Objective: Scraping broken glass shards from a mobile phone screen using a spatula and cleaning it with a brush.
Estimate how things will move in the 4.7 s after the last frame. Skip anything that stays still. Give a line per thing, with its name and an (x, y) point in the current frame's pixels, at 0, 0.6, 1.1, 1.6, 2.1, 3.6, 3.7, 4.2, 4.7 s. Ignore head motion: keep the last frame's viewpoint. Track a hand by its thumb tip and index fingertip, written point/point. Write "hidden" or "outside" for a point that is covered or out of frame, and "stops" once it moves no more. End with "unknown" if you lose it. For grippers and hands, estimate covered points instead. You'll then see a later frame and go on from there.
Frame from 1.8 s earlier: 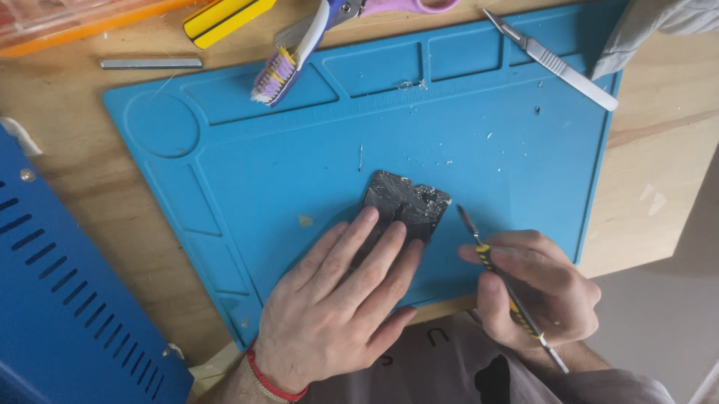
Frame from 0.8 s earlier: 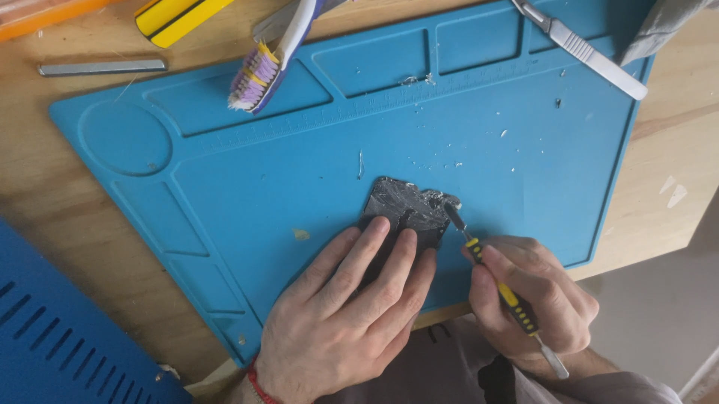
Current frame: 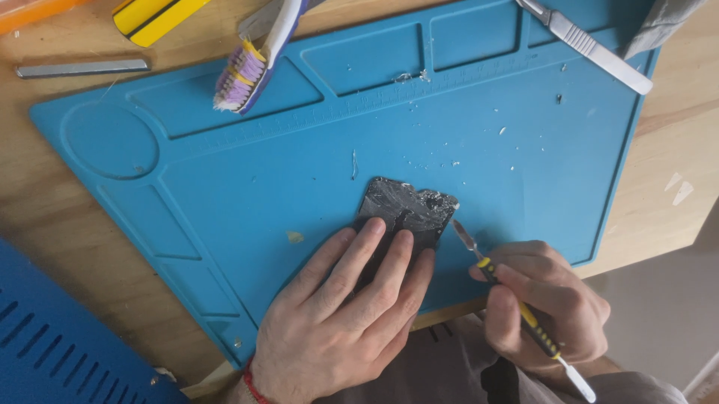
yellow and black metal spatula: (520, 309) (504, 285) (502, 290) (512, 296) (507, 296) (490, 286) (494, 290) stops
right hand: (500, 290)/(507, 279) (484, 267)/(492, 260) (477, 266)/(486, 259) (494, 276)/(500, 266) (486, 275)/(494, 269) (466, 257)/(476, 256) (471, 261)/(482, 259) (467, 270)/(475, 267) (468, 263)/(477, 264)

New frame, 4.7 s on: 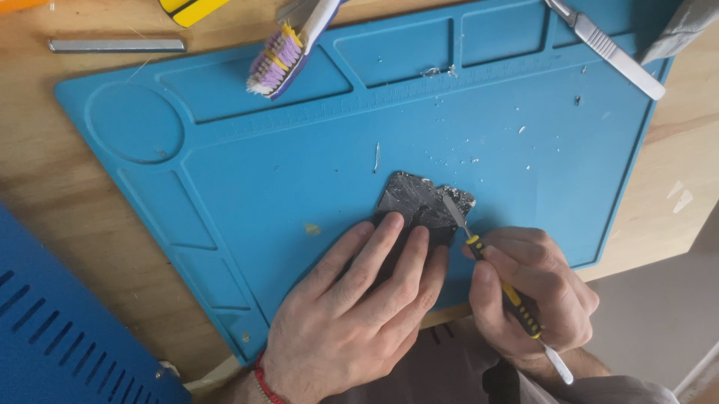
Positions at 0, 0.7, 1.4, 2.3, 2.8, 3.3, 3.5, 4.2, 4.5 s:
yellow and black metal spatula: (506, 288) (509, 291) (497, 273) (529, 287) (520, 273) (521, 278) (522, 274) (513, 266) (512, 267)
right hand: (484, 260)/(492, 261) (485, 265)/(498, 263) (467, 247)/(482, 248) (483, 248)/(496, 242) (475, 230)/(485, 226) (476, 235)/(488, 231) (476, 232)/(487, 227) (474, 230)/(488, 225) (470, 221)/(485, 218)

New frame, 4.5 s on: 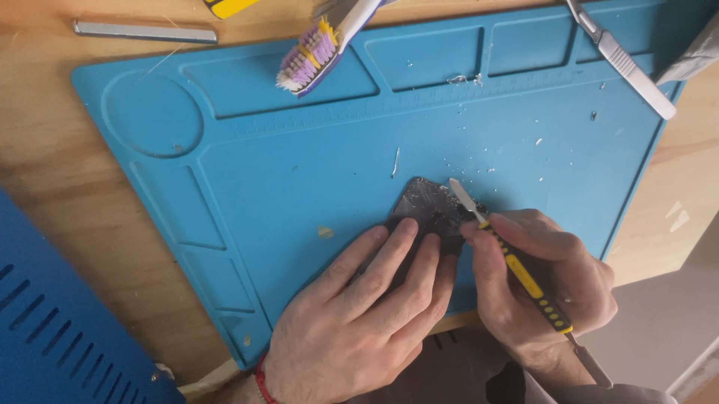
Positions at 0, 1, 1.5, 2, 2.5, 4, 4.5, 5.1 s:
cracked black phone screen: (419, 235) (421, 238) (422, 238) (421, 238) (420, 237) (409, 271) (389, 292) (391, 289)
yellow and black metal spatula: (525, 277) (527, 292) (522, 307) (534, 284) (535, 285) hidden hidden (458, 23)
purple and white toothbrush: (357, 16) (357, 16) (357, 16) (357, 16) hidden outside outside outside
left hand: (445, 306)/(449, 269) (430, 320)/(447, 276) (424, 321)/(444, 281) (427, 320)/(450, 275) (426, 323)/(446, 279) (399, 347)/(425, 310) (406, 385)/(408, 331) (413, 323)/(355, 261)
right hand: (484, 230)/(499, 227) (494, 230)/(505, 237) (487, 246)/(498, 256) (488, 239)/(506, 230) (506, 235)/(508, 226) outside unknown

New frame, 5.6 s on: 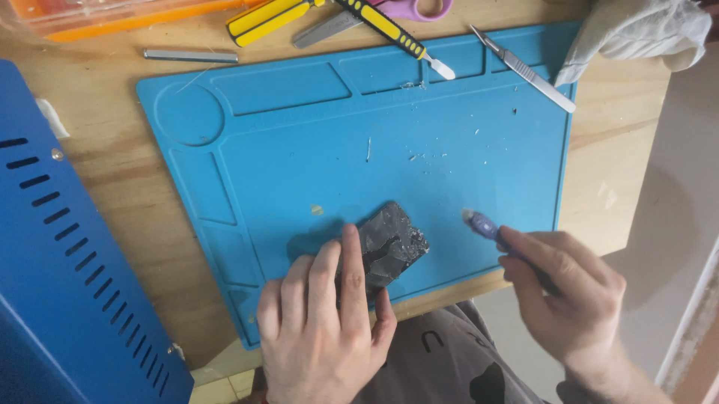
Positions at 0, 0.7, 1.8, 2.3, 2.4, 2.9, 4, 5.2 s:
purple and white toothbrush: (528, 260) (477, 270) (484, 282) (517, 265) (492, 271) (499, 282) (501, 270) (501, 272)
left hand: (383, 288)/(351, 228) (400, 285)/(358, 235) (398, 282)/(352, 238) (397, 282)/(353, 238) (398, 283)/(352, 237) (396, 281)/(351, 236) (396, 274)/(384, 223) (396, 274)/(385, 220)
right hand: (501, 256)/(503, 237) (501, 274)/(457, 262) (491, 275)/(464, 268) (532, 266)/(480, 248) (501, 274)/(454, 258) (531, 288)/(464, 265) (530, 264)/(459, 248) (519, 263)/(487, 249)

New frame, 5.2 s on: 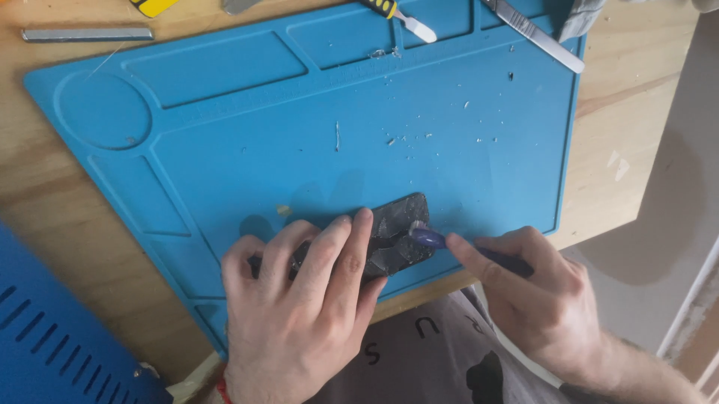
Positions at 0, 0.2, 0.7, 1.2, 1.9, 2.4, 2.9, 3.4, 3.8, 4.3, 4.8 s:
cracked black phone screen: (354, 246) (355, 249) (352, 247) (351, 246) (346, 245) (355, 247) (343, 258) (339, 261) stops
purple and white toothbrush: (500, 259) (516, 260) (515, 246) (515, 244) (536, 228) (521, 235) (530, 233) (479, 240) (535, 226) (515, 235) (495, 252)
left hand: (381, 273)/(363, 215) (384, 272)/(365, 216) (381, 274)/(363, 214) (382, 273)/(361, 215) (376, 272)/(358, 212) (380, 269)/(360, 215) (364, 283)/(339, 227) (360, 286)/(333, 230) stops
right hand: (519, 252)/(482, 238) (523, 246)/(481, 236) (521, 242)/(481, 228) (512, 245)/(466, 226) (521, 213)/(485, 213) (529, 225)/(473, 218) (518, 224)/(465, 221) (501, 227)/(443, 224) (522, 218)/(471, 217) (511, 229)/(454, 228) (501, 239)/(447, 243)

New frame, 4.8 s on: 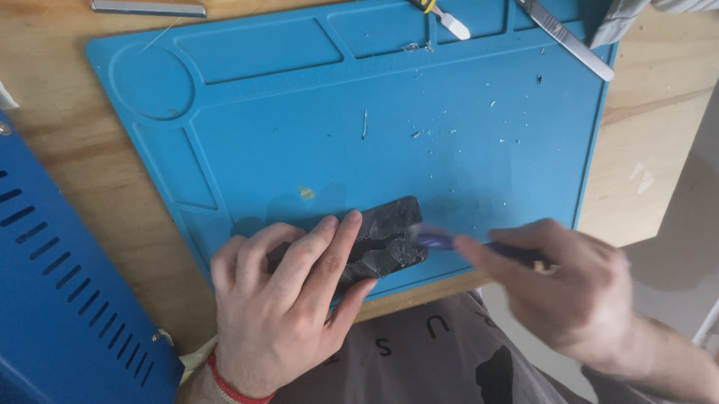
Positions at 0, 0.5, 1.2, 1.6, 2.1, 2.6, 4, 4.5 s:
purple and white toothbrush: (511, 252) (511, 251) (508, 259) (525, 261) (511, 271) (499, 283) (522, 246) (543, 221)
right hand: (518, 241)/(463, 240) (528, 246)/(466, 241) (521, 257)/(467, 251) (517, 254)/(467, 250) (508, 264)/(468, 259) (513, 271)/(461, 267) (542, 239)/(486, 231) (537, 208)/(486, 211)

